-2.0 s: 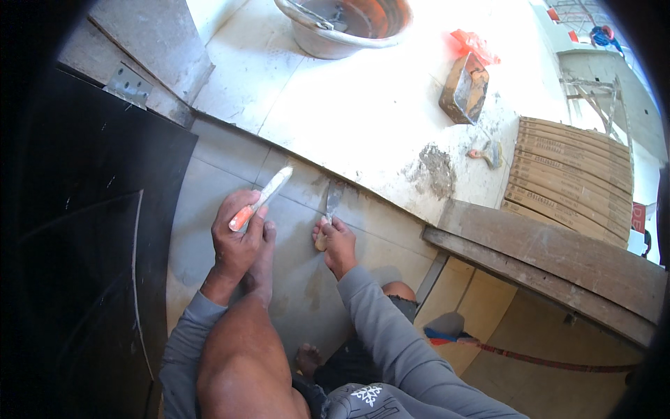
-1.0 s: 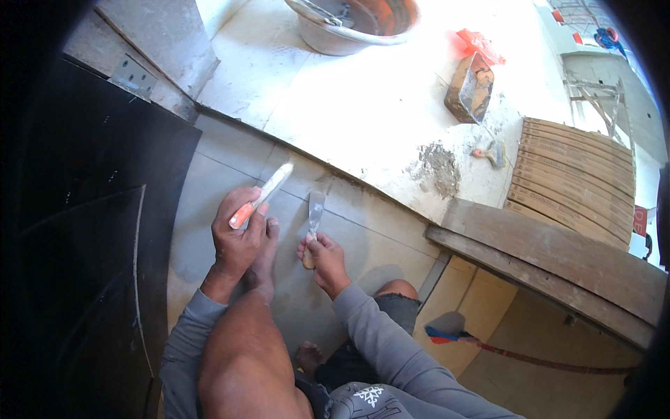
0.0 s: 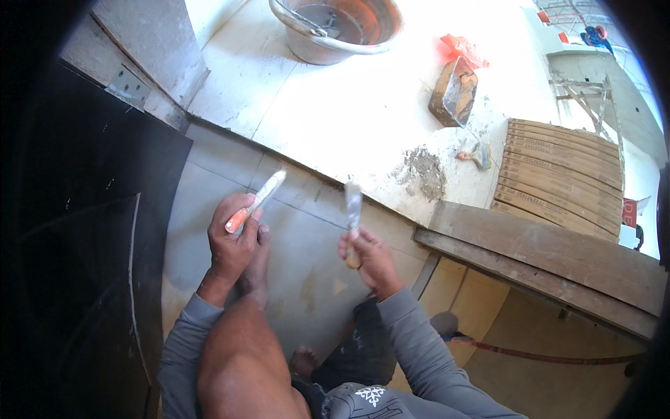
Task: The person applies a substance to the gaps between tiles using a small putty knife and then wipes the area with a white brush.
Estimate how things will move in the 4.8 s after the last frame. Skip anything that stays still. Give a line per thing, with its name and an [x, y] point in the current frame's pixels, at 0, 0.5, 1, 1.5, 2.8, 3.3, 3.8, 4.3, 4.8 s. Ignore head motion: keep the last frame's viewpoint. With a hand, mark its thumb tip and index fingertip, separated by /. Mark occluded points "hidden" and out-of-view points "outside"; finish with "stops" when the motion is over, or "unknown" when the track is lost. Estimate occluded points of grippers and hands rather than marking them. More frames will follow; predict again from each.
wide white brush with orange-tipped handle: [261, 197] [255, 198] [261, 197] [262, 199] [385, 245] [369, 224] [365, 233] [346, 218] [297, 198]
small putty knife with wooden handle: [354, 224] [318, 217] [338, 224] [338, 240] [415, 284] stops
left hand: [254, 212]/[251, 200] [249, 215]/[245, 202] [253, 215]/[250, 202] [256, 215]/[252, 202] [377, 270]/[386, 266] [363, 256]/[370, 247] [353, 266]/[360, 260] [335, 250]/[345, 245] [294, 229]/[306, 217]
right hand: [351, 234]/[347, 229] [313, 221]/[310, 220] [338, 230]/[333, 225] [336, 245]/[331, 243] [407, 288]/[406, 287] stops

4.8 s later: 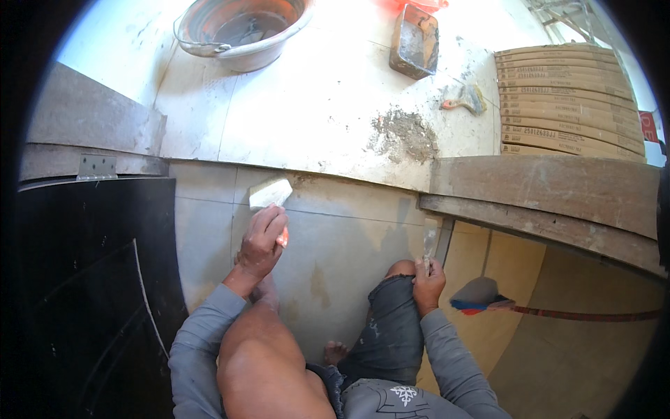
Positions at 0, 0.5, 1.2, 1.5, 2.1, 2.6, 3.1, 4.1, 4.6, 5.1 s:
wide white brush with orange-tipped handle: [272, 201] [303, 206] [314, 199] [327, 208] [270, 203] [305, 201] [324, 201] [364, 209] [326, 196] [285, 197]
left hand: [279, 232]/[285, 217] [304, 240]/[312, 229] [319, 236]/[326, 227] [327, 242]/[336, 234] [278, 237]/[282, 224] [307, 237]/[318, 226] [325, 235]/[335, 227] [367, 246]/[367, 237] [320, 234]/[329, 226] [283, 223]/[284, 213]

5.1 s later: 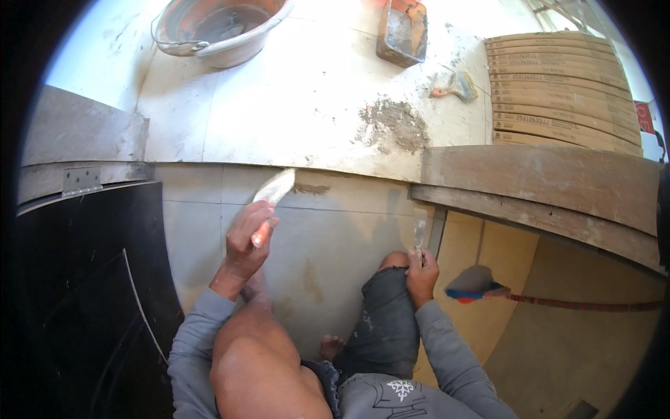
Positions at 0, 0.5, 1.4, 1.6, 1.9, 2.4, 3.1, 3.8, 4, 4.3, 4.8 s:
wide white brush with orange-tipped handle: [271, 195] [261, 199] [300, 193] [298, 195] [254, 195] [253, 202] [270, 191] [253, 194] [247, 202] [265, 199] [284, 184]
small putty knife with wooden handle: [419, 246] [371, 209] [344, 199] [339, 203] [343, 203] [389, 180] [337, 195] [369, 187] [378, 203] [363, 206] [324, 199]
left hand: [271, 221]/[271, 212] [255, 211]/[247, 202] [292, 194]/[286, 187] [288, 196]/[283, 190] [244, 202]/[238, 193] [242, 208]/[235, 199] [263, 189]/[256, 184] [241, 202]/[235, 195] [237, 207]/[230, 200] [260, 200]/[253, 194] [278, 189]/[270, 183]
right hand: [410, 252]/[413, 249] [378, 217]/[377, 213] [347, 203]/[348, 197] [345, 207]/[345, 201] [350, 208]/[349, 203] [396, 187]/[391, 187] [343, 198]/[346, 192] [378, 193]/[373, 195] [386, 208]/[383, 207] [370, 212]/[372, 207] [328, 203]/[330, 198]

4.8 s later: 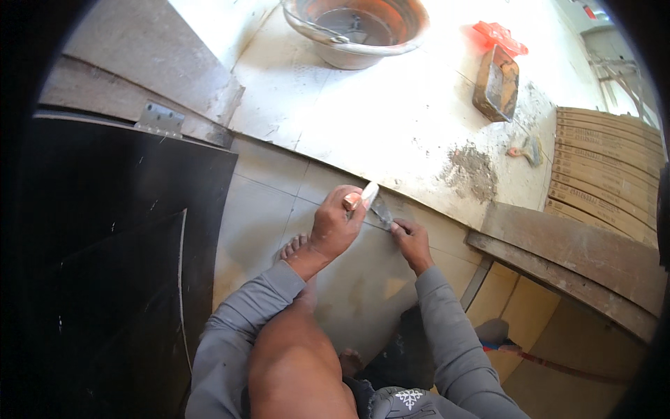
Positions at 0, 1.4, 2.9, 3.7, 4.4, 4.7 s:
wide white brush with orange-tipped handle: [362, 198] [351, 191] [319, 119] stops
small putty knife with wooden handle: [388, 221] [407, 227] [325, 196] [331, 194] [328, 190] [327, 190]
left hand: [363, 202]/[358, 194] [346, 197]/[340, 185] [293, 227]/[279, 204] stops
right hand: [392, 226]/[393, 222] [422, 230]/[416, 230] [330, 208]/[332, 197] [330, 204]/[335, 194] [327, 201]/[331, 188] [327, 203]/[329, 191]

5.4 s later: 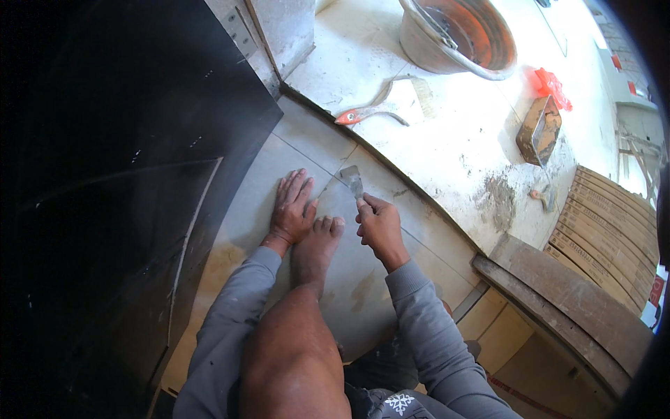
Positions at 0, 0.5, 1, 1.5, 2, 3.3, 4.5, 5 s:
small putty knife with wooden handle: [358, 194] [359, 182] [362, 181] [357, 180] [356, 178] [352, 188] [361, 175] [460, 287]
right hand: [358, 201]/[361, 195] [357, 193]/[357, 188] [357, 197]/[368, 183] [355, 197]/[362, 183] [350, 202]/[362, 183] [351, 208]/[358, 192] [360, 198]/[365, 180] [452, 302]/[462, 287]

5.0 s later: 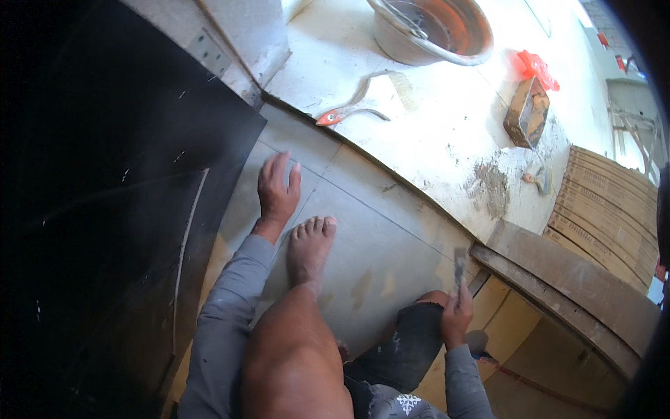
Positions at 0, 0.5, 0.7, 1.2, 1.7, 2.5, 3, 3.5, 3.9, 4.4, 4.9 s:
wide white brush with orange-tipped handle: [366, 103] [372, 102] [373, 103] [365, 89] [317, 150] [337, 165] [354, 180] [349, 168] [311, 169] [307, 166] [336, 171]
small putty knife with wooden handle: [459, 279] [460, 297] [461, 296] [457, 292] stops
left hand: [300, 169]/[291, 152] [338, 125]/[329, 111] [339, 117]/[330, 105] [356, 71]/[348, 63] [294, 129]/[284, 130] [326, 165]/[319, 158] [342, 193]/[344, 183] [336, 178]/[335, 167] [298, 161]/[294, 153] [304, 166]/[299, 156] [324, 173]/[322, 163]
right hand: [452, 294]/[461, 278] [454, 309]/[463, 299] [453, 308]/[462, 299] [451, 306]/[461, 297] stops

